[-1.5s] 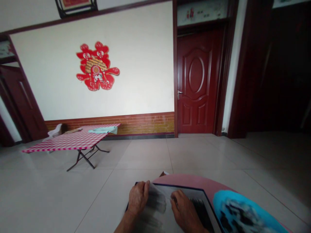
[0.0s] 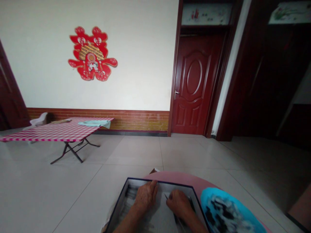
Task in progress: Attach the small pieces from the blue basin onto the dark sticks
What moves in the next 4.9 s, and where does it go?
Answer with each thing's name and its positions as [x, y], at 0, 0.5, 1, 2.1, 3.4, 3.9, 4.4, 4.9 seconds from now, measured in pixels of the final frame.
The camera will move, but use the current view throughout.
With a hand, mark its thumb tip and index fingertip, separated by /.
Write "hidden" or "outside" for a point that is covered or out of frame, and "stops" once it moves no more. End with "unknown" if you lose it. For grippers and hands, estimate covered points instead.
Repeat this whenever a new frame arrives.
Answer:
translucent pen barrel: [152, 190] [154, 184] [157, 183] [157, 183] [158, 183] [154, 181] [155, 175] [158, 179]
thin dark pen refill: [169, 200] [167, 178] [171, 174] [168, 176] [160, 181] hidden hidden hidden
left hand: [156, 186]/[158, 185] [155, 184]/[157, 182] [158, 185]/[161, 183] [159, 186]/[161, 183] [160, 186]/[162, 178] [156, 179]/[159, 176] [158, 176]/[160, 173] [160, 178]/[163, 176]
right hand: [171, 199]/[170, 203] [166, 178]/[163, 173] [166, 175]/[165, 173] [164, 179]/[161, 178] [163, 179]/[161, 180] [193, 182]/[187, 179] [213, 208]/[208, 211] [211, 200]/[209, 200]

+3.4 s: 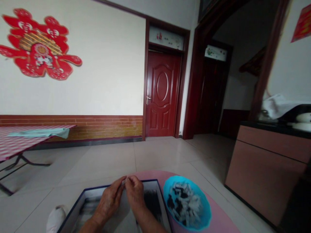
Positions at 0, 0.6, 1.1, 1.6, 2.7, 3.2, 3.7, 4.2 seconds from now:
translucent pen barrel: [121, 184] [118, 184] [119, 178] [122, 181] stops
left hand: [123, 187]/[126, 178] [120, 181]/[124, 178] [122, 177]/[125, 174] [125, 179]/[129, 176] [126, 179]/[130, 176] [126, 181]/[130, 178] [122, 180]/[126, 181] [122, 180]/[126, 179]
right hand: [128, 179]/[125, 181] [157, 174]/[152, 173] [174, 194]/[171, 199] [172, 187]/[170, 188] [130, 175]/[129, 173] [129, 178]/[127, 176] stops

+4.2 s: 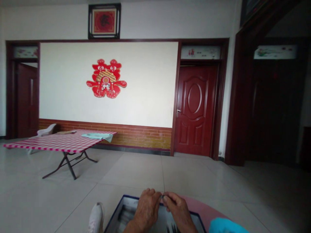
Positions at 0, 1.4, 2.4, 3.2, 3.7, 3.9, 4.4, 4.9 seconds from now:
translucent pen barrel: [158, 197] [159, 199] [160, 202] [160, 202] [160, 202] [160, 202] [161, 202] [151, 195]
small dark pen tip: [163, 197] [164, 199] [164, 203] [164, 203] [163, 203] [164, 203] [164, 202] hidden
left hand: [158, 198]/[162, 199] [158, 200]/[162, 203] [159, 203]/[162, 206] [159, 202]/[162, 206] [160, 204]/[162, 206] [160, 204]/[162, 207] [161, 204]/[164, 206] [157, 187]/[156, 200]
right hand: [165, 196]/[162, 195] [167, 195]/[164, 204] [165, 197]/[163, 207] [167, 196]/[164, 208] [166, 196]/[164, 210] [165, 196]/[165, 209] [166, 195]/[165, 208] [174, 191]/[173, 201]

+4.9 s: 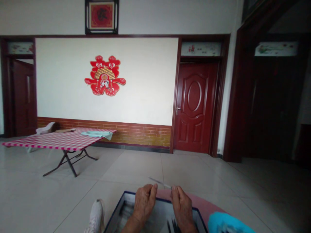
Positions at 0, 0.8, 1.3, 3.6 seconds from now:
translucent pen barrel: [151, 191] [150, 184] [149, 190] [150, 194]
thin dark pen refill: [160, 183] [162, 201] [171, 223] hidden
left hand: [157, 184]/[156, 196] [154, 183]/[155, 177] [152, 187]/[155, 178] [153, 192]/[156, 185]
right hand: [174, 187]/[172, 197] [161, 200]/[157, 204] [172, 219]/[167, 222] [172, 220]/[165, 215]

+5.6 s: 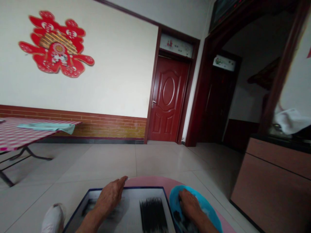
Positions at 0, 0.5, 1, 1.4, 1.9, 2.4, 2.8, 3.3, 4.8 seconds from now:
translucent pen barrel: [120, 184] [121, 184] [125, 180] stops
left hand: [122, 184]/[127, 178] [123, 183]/[128, 177] [125, 181]/[131, 174] [127, 182]/[132, 176] [128, 183]/[135, 175] [129, 182]/[134, 179] [127, 182]/[133, 176] [128, 183]/[134, 176] [127, 183]/[130, 175]
right hand: [184, 200]/[180, 200] [182, 191]/[180, 192] [135, 172]/[135, 170] [132, 177]/[132, 176] [133, 177]/[132, 176] [133, 176]/[133, 175] [134, 175]/[134, 174] [133, 176]/[132, 174] [183, 199]/[178, 198]

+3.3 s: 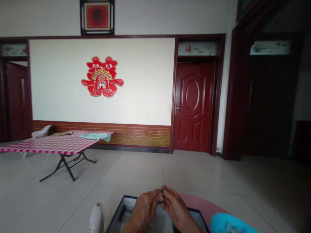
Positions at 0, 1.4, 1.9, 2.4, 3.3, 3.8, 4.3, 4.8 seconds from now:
translucent pen barrel: [157, 195] [155, 194] [155, 193] [157, 195] [159, 199] [159, 200] [157, 205] [155, 208]
translucent pen cap: hidden hidden hidden [182, 192] [169, 189] [164, 193] stops
left hand: [159, 197]/[165, 190] [158, 196]/[160, 188] [156, 194]/[159, 187] unknown
right hand: [163, 190]/[162, 188] outside/[224, 232] outside/[221, 230] [184, 195]/[181, 187] [171, 186]/[171, 185] [167, 189]/[167, 187] [168, 188]/[164, 184] [167, 188]/[164, 184]

